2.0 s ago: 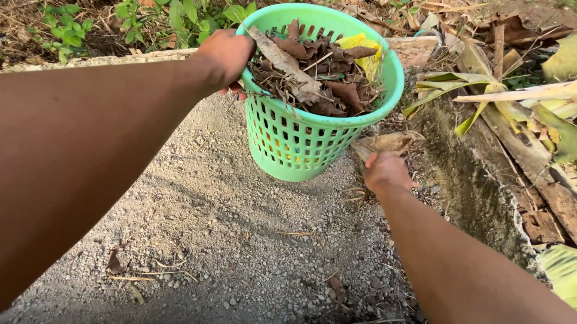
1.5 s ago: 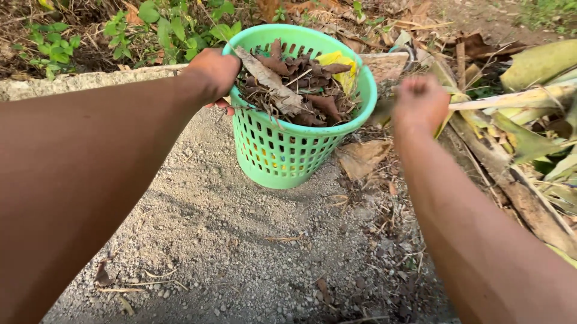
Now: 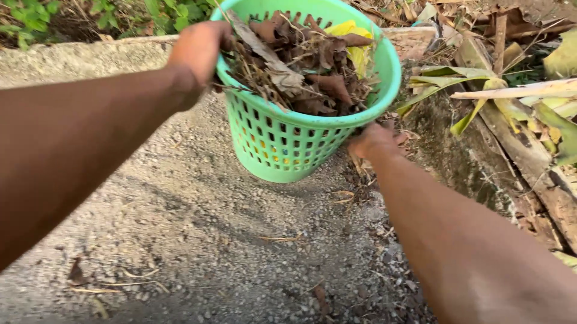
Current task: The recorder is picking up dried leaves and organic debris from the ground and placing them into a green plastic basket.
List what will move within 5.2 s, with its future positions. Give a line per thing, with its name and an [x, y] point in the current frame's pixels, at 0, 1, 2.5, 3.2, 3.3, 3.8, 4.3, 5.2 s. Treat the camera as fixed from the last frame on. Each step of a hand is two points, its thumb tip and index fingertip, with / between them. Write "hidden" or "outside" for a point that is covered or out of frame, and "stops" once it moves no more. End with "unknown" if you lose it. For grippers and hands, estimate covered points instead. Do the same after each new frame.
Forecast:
green plastic basket: [302, 90] [304, 88] [315, 89] [318, 91] [318, 90] [320, 91] stops
large tan dried leaf: [382, 137] [422, 68] [334, 65] [338, 63] [339, 62] [339, 64] [340, 68] [341, 69]
handful of brown dried leaves: hidden [391, 163] [391, 163] [391, 163] [393, 166] [392, 166] [387, 162] [482, 47]
left hand: [227, 37]/[226, 55] [230, 36]/[235, 61] [254, 36]/[251, 66] [251, 40]/[246, 54] [251, 39]/[244, 53] [252, 38]/[245, 53] [250, 42]/[245, 53] [260, 42]/[251, 69]
right hand: [349, 144]/[367, 122] [423, 79]/[432, 75] [444, 66]/[446, 70] [389, 196]/[397, 166] [378, 173]/[389, 160] [349, 183]/[347, 178] [382, 172]/[383, 155] [472, 39]/[470, 47]

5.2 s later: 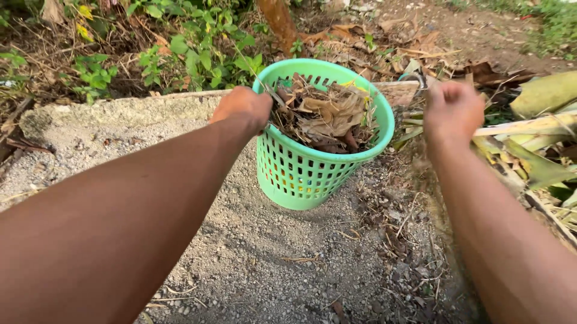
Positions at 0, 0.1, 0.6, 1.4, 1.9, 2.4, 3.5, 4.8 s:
large tan dried leaf: [332, 115] [335, 113] [340, 104] [342, 110] [342, 111] [342, 108] [339, 102] [342, 106]
handful of brown dried leaves: [444, 95] [425, 80] [381, 112] [378, 128] [379, 127] [380, 126] [372, 120] [375, 123]
handful of twigs and leaf scraps: hidden hidden hidden [324, 217] [389, 218] [409, 189] hidden hidden
left hand: [266, 94]/[257, 114] [270, 94]/[262, 117] [274, 83]/[268, 107] [270, 100]/[271, 114] [272, 93]/[271, 115] [271, 92]/[271, 113] [275, 92]/[271, 122] [276, 89]/[267, 123]
right hand: [435, 90]/[434, 96] [405, 68]/[405, 70] [427, 87]/[419, 75] [330, 224]/[326, 223] [383, 234]/[392, 216] [395, 193]/[400, 193] [361, 251]/[374, 227] [402, 90]/[394, 89]

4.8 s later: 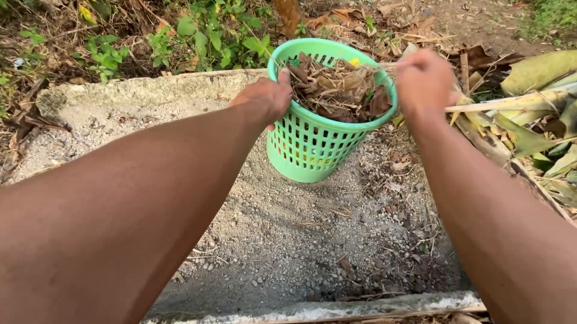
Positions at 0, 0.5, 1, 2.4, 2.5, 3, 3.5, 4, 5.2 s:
green plastic basket: [326, 110] [325, 106] [309, 102] [307, 99] [309, 102] [311, 101] [321, 99] [410, 60] outside
large tan dried leaf: [347, 85] [343, 79] [325, 69] [327, 71] [330, 73] hidden hidden hidden hidden
handful of brown dried leaves: [380, 102] [381, 101] [366, 94] [361, 93] [362, 95] hidden hidden hidden hidden
clump of dry grass and leaves: hidden [370, 169] [370, 169] [364, 191] [371, 187] [329, 83] [334, 71] [440, 17] hidden
left hand: [283, 68]/[273, 104] [278, 73]/[263, 85] [248, 64]/[245, 77] [251, 64]/[234, 83] [254, 66]/[239, 86] [287, 87]/[286, 104] [302, 87]/[303, 102] [399, 52]/[355, 64] outside/[542, 24]
right hand: [406, 69]/[397, 68] [393, 149]/[393, 129] [359, 149]/[375, 127] [365, 180]/[363, 185] [377, 173]/[378, 176] [345, 70]/[339, 70] [355, 85]/[339, 75] [471, 26]/[460, 10] outside

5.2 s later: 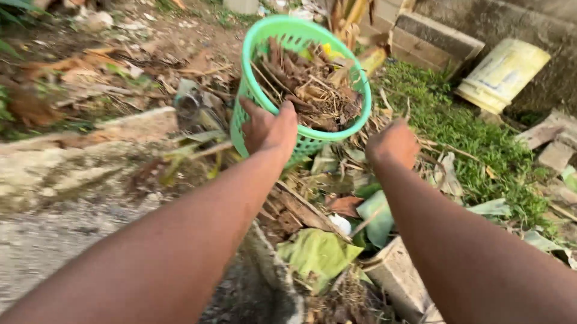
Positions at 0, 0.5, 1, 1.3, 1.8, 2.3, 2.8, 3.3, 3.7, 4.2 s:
green plastic basket: [302, 92] [297, 93] [292, 98] [280, 98] [293, 101] [306, 94] [318, 100] [301, 109] [297, 106] [297, 112]
crumpled white paper: [340, 224] [340, 224] [340, 224] [340, 224] [325, 229] [355, 207] stops
left hand: [286, 105]/[234, 99] [275, 115]/[226, 101] [272, 126]/[231, 108] [261, 129]/[215, 112] [270, 124]/[226, 108] [279, 123]/[237, 103] [279, 126]/[254, 101] [269, 134]/[235, 114] [267, 137]/[232, 119] [260, 135]/[235, 122]
right hand: [380, 140]/[387, 134] [345, 222]/[350, 206] [339, 235]/[339, 223] [333, 230]/[341, 219] [341, 231]/[336, 227] [452, 111]/[463, 119] [372, 76]/[375, 84] [350, 107]/[359, 113] [362, 181]/[371, 176] [358, 228]/[367, 220]

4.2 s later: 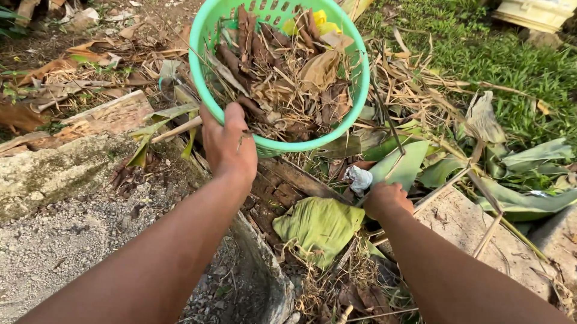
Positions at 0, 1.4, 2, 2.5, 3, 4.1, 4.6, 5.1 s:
green plastic basket: [279, 72] [295, 76] [302, 66] [285, 92] [286, 86] [305, 56] [181, 180] outside
crumpled white paper: [358, 178] [368, 158] [295, 51] [271, 67] [245, 44] outside hidden outside
left hand: [235, 108]/[209, 95] [243, 105]/[223, 94] [272, 103]/[242, 99] [255, 111]/[248, 110] [251, 108]/[232, 109] [263, 134]/[202, 109] outside outside
right hand: [375, 198]/[386, 187] [374, 165]/[377, 164] [318, 51]/[321, 57] [286, 23]/[303, 29] [277, 43]/[291, 45] [334, 51]/[337, 55] [270, 228]/[267, 207] outside

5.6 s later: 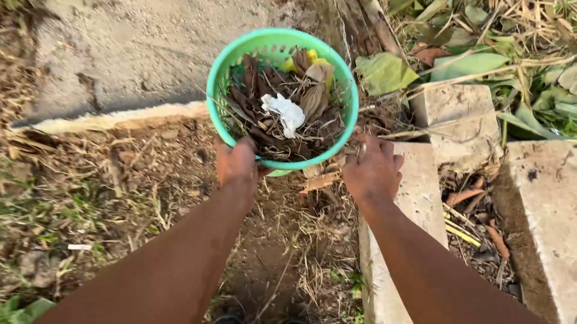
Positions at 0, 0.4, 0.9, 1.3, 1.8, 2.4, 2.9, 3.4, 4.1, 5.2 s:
green plastic basket: [282, 101] [280, 110] [223, 128] [248, 123] [265, 119] [225, 142] [237, 147] [238, 140] [231, 132] [232, 129]
crumpled white paper: [284, 112] [280, 119] [200, 107] [223, 94] [251, 109] [218, 150] [236, 144] [231, 138] [222, 130] [224, 122]
bunch of dead leaves and stalks: hidden hidden hidden hidden [348, 166] [335, 155] [271, 130] [273, 135] [265, 129] hidden
grey and orange dried leaves: [318, 178] [318, 178] [318, 178] [318, 178] [318, 178] [318, 178] [318, 178] [318, 178] [307, 184] [218, 197]
left hand: [252, 147]/[226, 129] [248, 147]/[231, 133] [153, 131]/[157, 125] [168, 115]/[180, 121] [214, 139]/[208, 120] [174, 176]/[153, 150] [180, 170]/[163, 138] [177, 162]/[162, 131] [172, 157]/[157, 127] [172, 138]/[168, 123]
right hand: [353, 160]/[361, 140] [352, 173]/[365, 147] [321, 196]/[337, 157] [325, 202]/[327, 151] [318, 194]/[326, 154] [339, 156]/[334, 150] [277, 137]/[273, 138] [366, 122]/[365, 124] [324, 168]/[343, 149] [238, 144]/[251, 134]

